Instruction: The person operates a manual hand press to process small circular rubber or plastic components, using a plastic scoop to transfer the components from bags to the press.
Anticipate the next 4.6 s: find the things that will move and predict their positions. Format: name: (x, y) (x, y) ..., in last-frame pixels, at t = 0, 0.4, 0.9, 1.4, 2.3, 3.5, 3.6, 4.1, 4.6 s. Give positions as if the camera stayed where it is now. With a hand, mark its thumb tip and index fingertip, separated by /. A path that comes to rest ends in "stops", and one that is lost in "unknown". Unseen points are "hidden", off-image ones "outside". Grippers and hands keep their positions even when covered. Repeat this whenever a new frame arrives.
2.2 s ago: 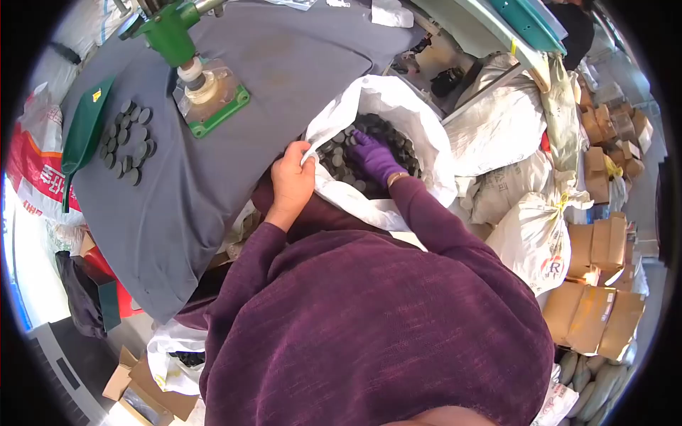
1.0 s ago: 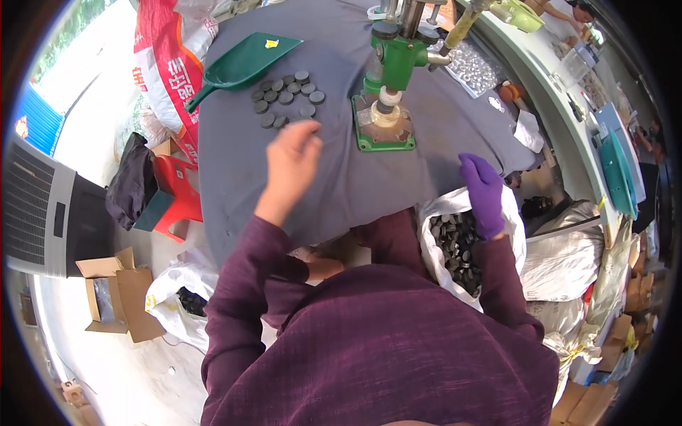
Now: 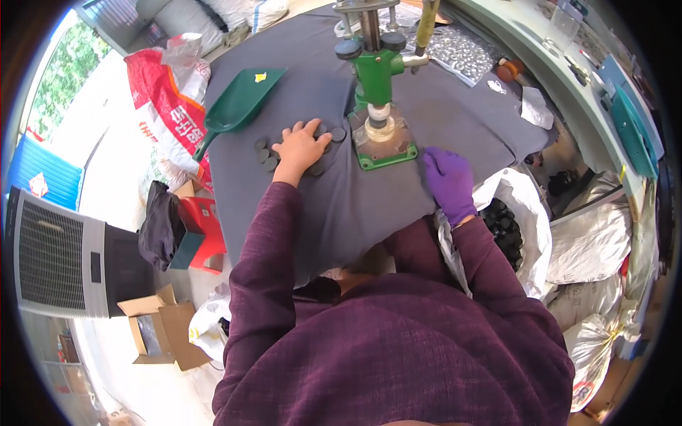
press lever with red knob: (426, 23) (426, 23) (426, 23) (426, 23) (430, 31) (432, 46) (427, 45) (429, 41) (440, 88)
dark grey disc: hidden hidden (341, 149) (376, 125) (379, 120) (379, 122) (379, 122) (379, 122) hidden
dark grey disc: hidden hidden hidden (316, 171) (316, 171) (330, 179) (327, 181) (364, 132) (369, 134)
left hand: (328, 138)/(315, 123) (295, 177)/(289, 169) (352, 153)/(334, 142) (386, 133)/(369, 120) (386, 130)/(368, 112) (334, 182)/(328, 169) (334, 182)/(327, 168) (370, 138)/(347, 108) (377, 132)/(348, 104)
right hand: (428, 158)/(430, 153) (427, 158)/(429, 152) (426, 158)/(428, 154) (426, 159)/(427, 151) outside outside outside outside (463, 117)/(444, 103)

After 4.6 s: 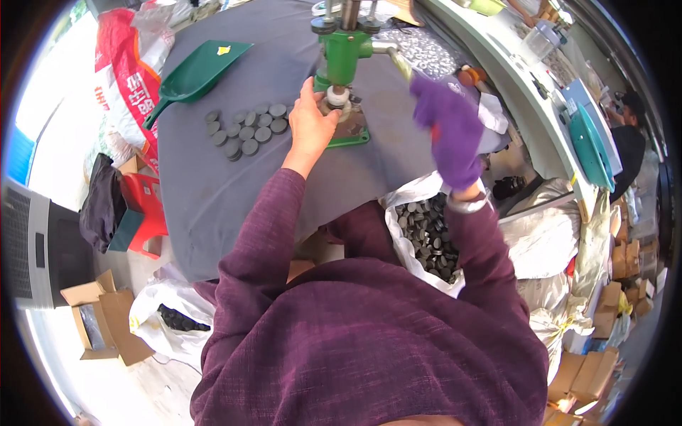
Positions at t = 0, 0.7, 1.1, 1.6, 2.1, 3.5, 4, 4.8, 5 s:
press lever with red knob: (410, 77) (413, 45) (414, 43) (412, 90) (414, 46) (390, 76) (408, 44) (386, 81) (391, 82)
dark grey disc: hidden (236, 143) (334, 108) (335, 109) (338, 109) hidden hidden hidden hidden
left hand: (336, 113)/(313, 83) (245, 147)/(234, 129) (333, 118)/(317, 86) (333, 115)/(314, 87) (243, 156)/(234, 141) (286, 113)/(281, 98) (309, 118)/(290, 90) (318, 111)/(300, 83) (299, 100)/(297, 84)
right hand: (431, 102)/(414, 88) (458, 6)/outside outside (421, 129)/(408, 112) (462, 9)/outside (396, 112)/(390, 95) (438, 5)/outside (389, 129)/(383, 115) (394, 126)/(388, 112)

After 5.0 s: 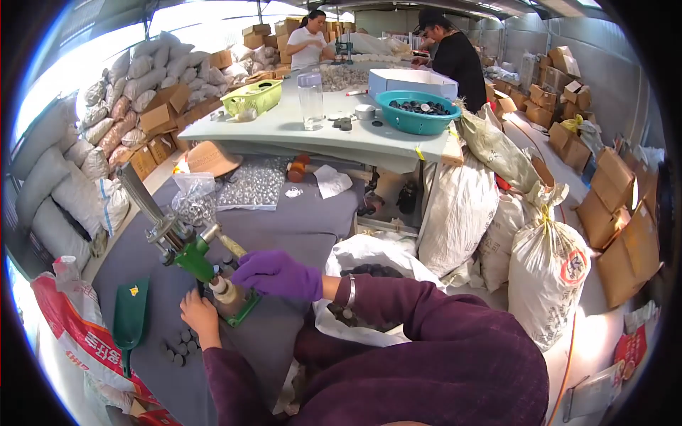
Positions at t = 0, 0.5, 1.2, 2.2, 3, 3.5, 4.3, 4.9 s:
press lever with red knob: (234, 248) (227, 241) (208, 230) (218, 248) (205, 238) (197, 243) (205, 244) (212, 250)
dark grey disc: hidden hidden (207, 317) (201, 307) (221, 290) hidden hidden hidden
left hand: (202, 300)/(193, 289) (207, 316)/(202, 310) (214, 325)/(203, 314) (227, 290)/(194, 283) (208, 329)/(203, 328) (212, 331)/(203, 322) (229, 287)/(197, 282) (220, 345)/(212, 337)
right hand: (251, 286)/(239, 281) (231, 269)/(221, 267) (181, 202)/(173, 207) (229, 253)/(212, 249) (191, 224)/(184, 228) (195, 220)/(177, 221) (205, 214)/(195, 224) (212, 227)/(200, 235)

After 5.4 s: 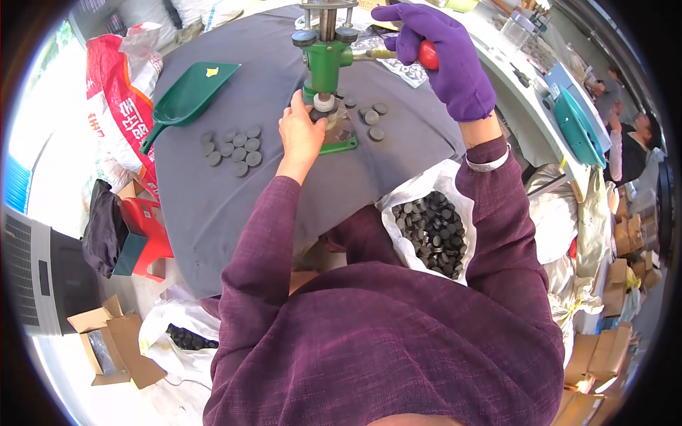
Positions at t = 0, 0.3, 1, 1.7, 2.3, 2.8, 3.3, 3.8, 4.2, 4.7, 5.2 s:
press lever with red knob: (386, 54) (379, 63) (374, 72) (381, 54) (379, 83) (381, 63) (382, 55) (377, 82) (366, 77) stops
dark grey disc: (318, 115) (318, 115) (356, 113) hidden hidden hidden hidden hidden hidden hidden hidden
dark grey disc: hidden hidden hidden hidden hidden (279, 143) (321, 113) (317, 113) hidden hidden hidden
left hand: (322, 122)/(299, 93) (327, 119)/(298, 94) (258, 168)/(256, 154) (318, 124)/(296, 94) (276, 128)/(265, 112) (282, 148)/(272, 128) (325, 119)/(296, 93) (254, 114)/(239, 101) (241, 139)/(236, 132) (260, 144)/(257, 132) (115, 201)/(117, 191)
right hand: (421, 15)/(383, 14) (409, 42)/(380, 38) (374, 72)/(362, 63) (405, 16)/(374, 18) (383, 126)/(371, 115) (409, 40)/(376, 35) (414, 27)/(379, 25) (384, 130)/(372, 119) (380, 123)/(367, 112) (389, 115)/(373, 103) (357, 132)/(351, 120)

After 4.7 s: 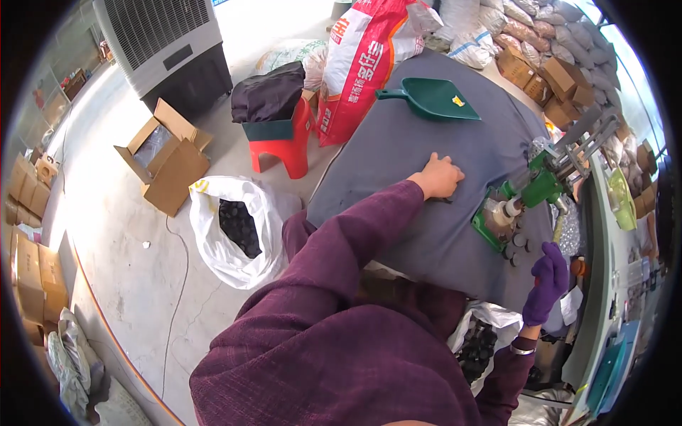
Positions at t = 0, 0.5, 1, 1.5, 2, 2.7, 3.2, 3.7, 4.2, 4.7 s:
press lever with red knob: (558, 232) (559, 230) (562, 235) (566, 241) (566, 242) (564, 239) (568, 241) (567, 244) (566, 239) (561, 236)
left hand: (453, 187)/(457, 178) (332, 94)/(339, 90) (243, 121)/(242, 107) (395, 177)/(399, 156) (402, 196)/(406, 170) unknown
right hand: (547, 261)/(546, 245) (528, 253)/(532, 242) unknown

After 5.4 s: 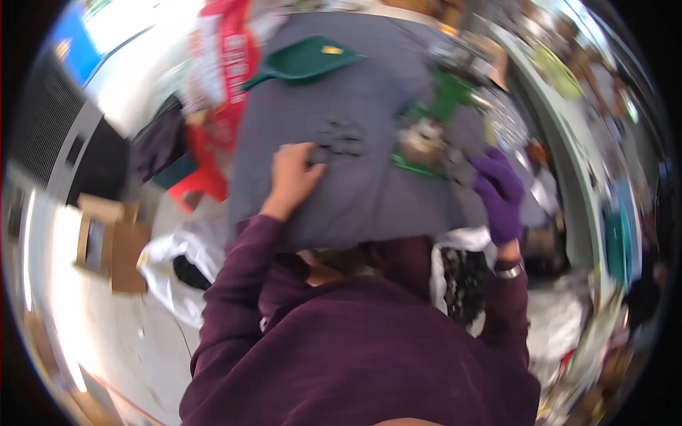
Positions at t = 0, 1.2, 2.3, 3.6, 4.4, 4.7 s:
press lever with red knob: (490, 133) (506, 119) (506, 136) (509, 131) (495, 132) (493, 132)
dark grey disc: (318, 155) (421, 137) hidden hidden hidden hidden
dark grey disc: hidden hidden hidden (398, 153) (425, 137) (435, 136)
left hand: (321, 166)/(315, 148) (430, 146)/(423, 129) (347, 157)/(350, 142) (382, 156)/(379, 138) (428, 148)/(416, 126) (363, 142)/(363, 132)
right hand: (478, 184)/(479, 164) (531, 112)/(508, 104) (475, 163)/(473, 151) (493, 150)/(486, 141) (484, 166)/(478, 157) (478, 172)/(476, 161)

